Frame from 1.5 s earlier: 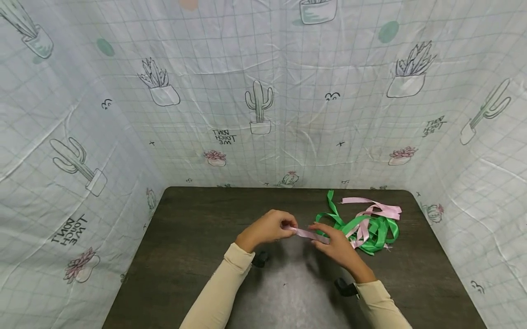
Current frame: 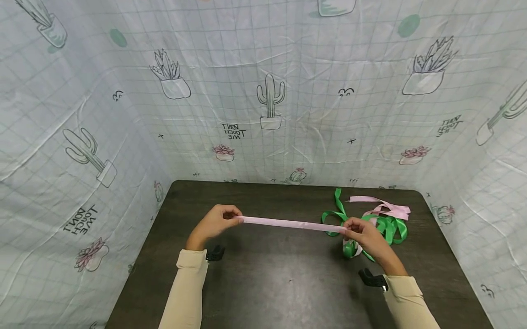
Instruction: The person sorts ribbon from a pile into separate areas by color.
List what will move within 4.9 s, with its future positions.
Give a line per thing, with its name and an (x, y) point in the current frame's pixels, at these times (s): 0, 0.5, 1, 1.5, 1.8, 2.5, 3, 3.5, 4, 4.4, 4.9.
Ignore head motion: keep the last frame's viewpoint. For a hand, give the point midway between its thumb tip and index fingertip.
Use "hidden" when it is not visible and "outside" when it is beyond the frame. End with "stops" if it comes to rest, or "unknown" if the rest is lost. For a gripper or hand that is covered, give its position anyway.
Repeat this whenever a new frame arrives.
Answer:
pink satin ribbon: (313, 226) (293, 220) (281, 218) (280, 213) (277, 211) (274, 206) (272, 203) (271, 206) stops
left hand: (252, 219) (227, 212) (210, 213) (208, 210) (206, 208) (214, 202) (215, 197) (216, 198) (211, 197) (208, 201) (226, 212)
right hand: (349, 230) (360, 225) (372, 222) (372, 217) (370, 211) (354, 199) (349, 199) (346, 202) (349, 203) (358, 203) (370, 215)

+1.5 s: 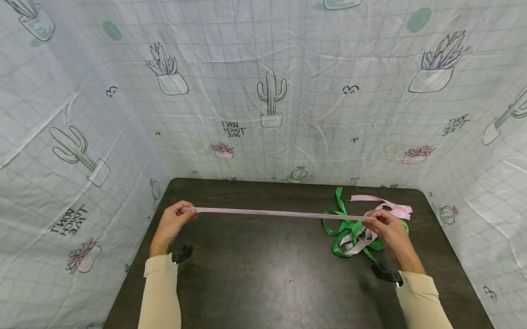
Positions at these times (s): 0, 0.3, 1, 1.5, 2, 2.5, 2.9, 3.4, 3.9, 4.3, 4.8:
pink satin ribbon: (280, 213) (277, 211) (274, 205) (273, 202) (271, 205) stops
left hand: (207, 210) (205, 208) (213, 201) (214, 196) (215, 197) (210, 196) (207, 199) (225, 211) (251, 228) (255, 232) (260, 234)
right hand: (374, 217) (372, 212) (356, 199) (350, 199) (348, 202) (350, 202) (360, 203) (371, 215) (364, 227) (350, 229) (336, 234)

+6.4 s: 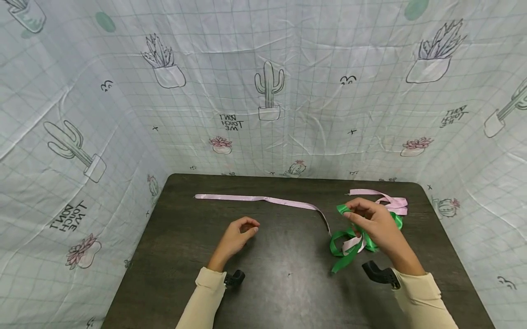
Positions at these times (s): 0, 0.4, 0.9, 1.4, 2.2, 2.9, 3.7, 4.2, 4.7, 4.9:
green satin ribbon: (343, 210) (345, 219) (364, 230) (365, 238) (366, 250) (378, 239) (366, 228) (339, 227) (311, 227) (299, 227)
left hand: (267, 226) (274, 227) (277, 231) (287, 232) (340, 258) (313, 253) (269, 232) (239, 225) (208, 222) (199, 222)
right hand: (351, 213) (356, 223) (380, 236) (381, 242) (386, 257) (401, 244) (422, 227) (421, 228) (408, 231) (405, 231)

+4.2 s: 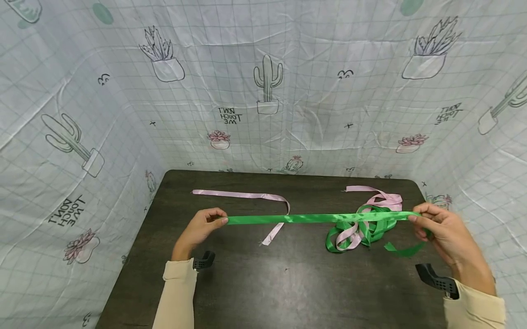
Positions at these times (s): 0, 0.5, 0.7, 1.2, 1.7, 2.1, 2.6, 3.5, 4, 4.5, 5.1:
green satin ribbon: (338, 218) (309, 219) (298, 219) (282, 219) (281, 223) (278, 234) (278, 238) (279, 246) stops
left hand: (238, 219) (206, 217) (198, 217) (182, 216) (181, 219) (185, 225) (189, 229) (188, 233) (207, 224) (231, 224) (230, 227)
right hand: (416, 215) (404, 220) (402, 220) (398, 219) (398, 223) (393, 235) (385, 238) (391, 243) (366, 218) (305, 220) (300, 213)

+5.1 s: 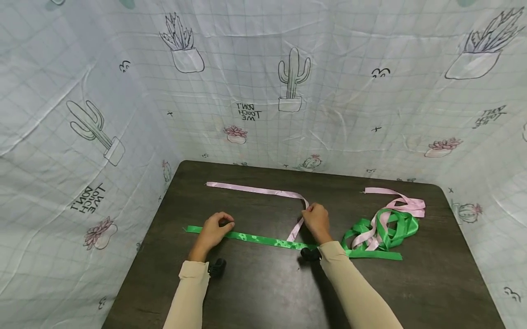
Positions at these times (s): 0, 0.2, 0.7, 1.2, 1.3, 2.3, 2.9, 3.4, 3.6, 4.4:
pink satin ribbon: (280, 193) (281, 193) (284, 194) (288, 194) (288, 194) (291, 196) (292, 196) (296, 194) stops
right hand: (315, 213) (322, 204) (335, 196) (342, 195) (345, 196) (363, 205) (357, 207) (360, 203) (368, 199) (403, 195)

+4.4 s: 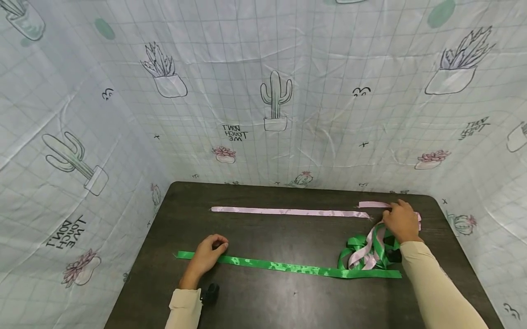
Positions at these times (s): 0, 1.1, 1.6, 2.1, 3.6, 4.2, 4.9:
pink satin ribbon: (417, 218) (416, 216) (395, 206) (402, 206) (406, 225) (398, 225) (390, 226)
left hand: (237, 243) (239, 243) (247, 241) (255, 240) (298, 238) (328, 237) (298, 232)
right hand: (397, 207) (398, 214) (404, 204) (409, 192) (357, 213) (339, 221) (357, 224)

